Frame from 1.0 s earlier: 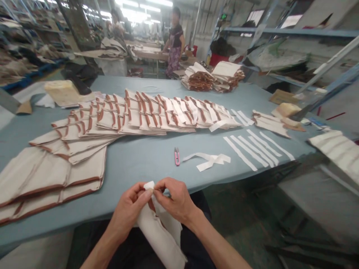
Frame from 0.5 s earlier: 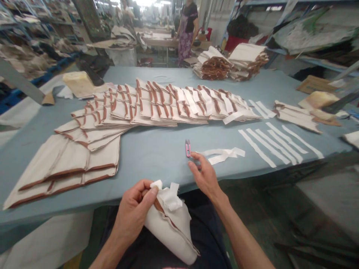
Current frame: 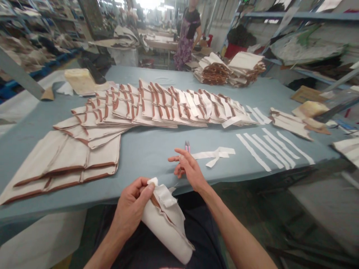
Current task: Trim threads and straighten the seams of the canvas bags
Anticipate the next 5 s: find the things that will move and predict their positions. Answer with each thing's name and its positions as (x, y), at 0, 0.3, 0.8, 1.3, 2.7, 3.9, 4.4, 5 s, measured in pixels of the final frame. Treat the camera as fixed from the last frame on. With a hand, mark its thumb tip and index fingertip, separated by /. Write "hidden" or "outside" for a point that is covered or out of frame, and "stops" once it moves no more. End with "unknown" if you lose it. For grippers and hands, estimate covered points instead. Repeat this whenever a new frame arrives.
cream canvas bag with brown lining: (167, 226) (163, 226) (156, 237) (152, 259) (166, 249) (163, 243) (174, 245) (154, 243)
white fabric strip: (163, 194) (158, 195) (150, 203) (151, 208) (160, 191) (172, 210) (173, 210) (165, 226)
left hand: (158, 182)/(154, 191) (150, 183)/(146, 194) (141, 195)/(140, 203) (146, 210)/(154, 211) (164, 204)/(161, 200) (164, 201)/(170, 216) (167, 209)/(168, 221) (138, 229)/(136, 225)
right hand: (179, 153)/(176, 151) (183, 145)/(179, 146) (197, 139)/(188, 140) (140, 219)/(143, 206) (161, 185)/(162, 192) (166, 200)/(171, 206) (170, 201)/(174, 207) (166, 213)/(170, 223)

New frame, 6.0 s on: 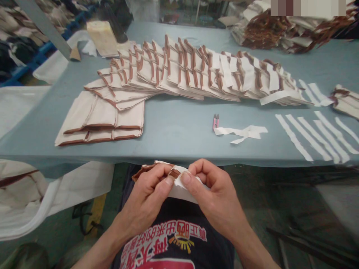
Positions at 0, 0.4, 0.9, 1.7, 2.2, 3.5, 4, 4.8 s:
cream canvas bag with brown lining: (175, 185) (172, 183) (172, 186) (173, 187) (172, 186) (175, 205) (181, 213) (185, 209)
white fabric strip: (184, 179) (180, 177) (181, 177) (185, 180) (179, 187) (190, 214) (181, 218) (187, 221)
left hand: (172, 175)/(178, 186) (169, 172)/(181, 183) (165, 173)/(176, 183) (167, 176)/(174, 186) (164, 179)/(169, 191) (169, 191)/(172, 207) (168, 187)/(167, 198) (165, 180)/(174, 185)
right hand: (179, 173)/(188, 184) (175, 169)/(183, 181) (170, 169)/(179, 179) (171, 173)/(180, 180) (164, 181)/(177, 183) (191, 178)/(185, 187) (175, 184)/(180, 188) (177, 181)/(192, 189)

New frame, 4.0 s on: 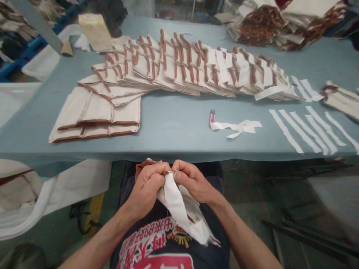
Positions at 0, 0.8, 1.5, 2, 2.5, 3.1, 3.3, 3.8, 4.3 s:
cream canvas bag with brown lining: (178, 203) (181, 197) (181, 201) (176, 201) (170, 201) (172, 197) (173, 196) (178, 195) (178, 200)
white fabric strip: (178, 208) (184, 208) (175, 206) (175, 211) (173, 216) (176, 220) (176, 220) (178, 213) (183, 220)
left hand: (166, 179)/(165, 190) (162, 171)/(171, 175) (157, 173)/(170, 177) (155, 181)/(164, 177) (163, 182)/(151, 192) (163, 189)/(151, 198) (165, 192)/(149, 199) (175, 183)/(163, 196) (176, 191)/(168, 208)
right hand: (172, 175)/(177, 180) (173, 172)/(188, 179) (173, 174)/(176, 178) (180, 181)/(176, 187) (172, 183)/(169, 189) (173, 185)/(175, 195) (172, 188)/(175, 197) (178, 186)/(183, 197) (178, 188)/(193, 205)

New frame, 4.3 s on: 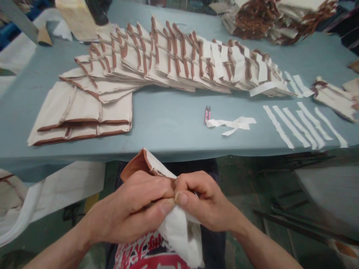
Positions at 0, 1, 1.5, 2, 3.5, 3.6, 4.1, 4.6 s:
cream canvas bag with brown lining: (173, 208) (178, 209) (175, 204) (161, 200) (180, 203) (178, 205) (172, 207) (170, 209)
white fabric strip: (178, 230) (186, 238) (181, 244) (143, 203) hidden hidden hidden hidden
left hand: (171, 198)/(162, 217) (179, 197)/(155, 212) (163, 216)/(150, 243) unknown
right hand: (172, 197)/(189, 211) (179, 199)/(185, 206) (184, 250)/(187, 202) (177, 200)/(185, 181) (184, 171)/(193, 172) (184, 171)/(192, 170) (191, 172)/(196, 179) (190, 167)/(187, 177)

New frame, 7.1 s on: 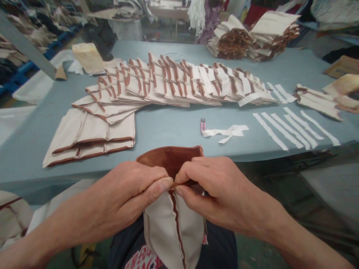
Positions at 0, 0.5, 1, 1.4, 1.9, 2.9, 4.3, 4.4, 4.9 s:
cream canvas bag with brown lining: (174, 211) (175, 210) (181, 207) (179, 208) (178, 199) (191, 207) (188, 215) (188, 217) (181, 206)
left hand: (171, 182)/(155, 205) (167, 200)/(148, 215) (184, 182)/(155, 198) (158, 208)/(141, 216) (141, 173)/(135, 188) (170, 170)/(176, 177) (189, 199)/(176, 202) (188, 198)/(176, 201) (162, 184)/(170, 188)
right hand: (179, 185)/(182, 194) (183, 201)/(181, 215) (174, 186)/(187, 188) (194, 171)/(187, 182) unknown

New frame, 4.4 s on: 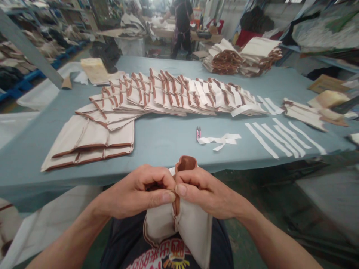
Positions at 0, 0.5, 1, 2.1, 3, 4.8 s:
cream canvas bag with brown lining: (179, 215) (175, 207) (172, 202) (168, 207) (175, 210) (156, 219)
left hand: (179, 197)/(170, 202) (158, 186)/(165, 190) (160, 183)/(158, 195) (167, 185)/(164, 196) (181, 204)/(169, 220) unknown
right hand: (172, 193)/(191, 200) (176, 189)/(187, 196) (175, 188)/(183, 191) (175, 184)/(177, 197) (180, 206)/(193, 213) (184, 182)/(189, 189)

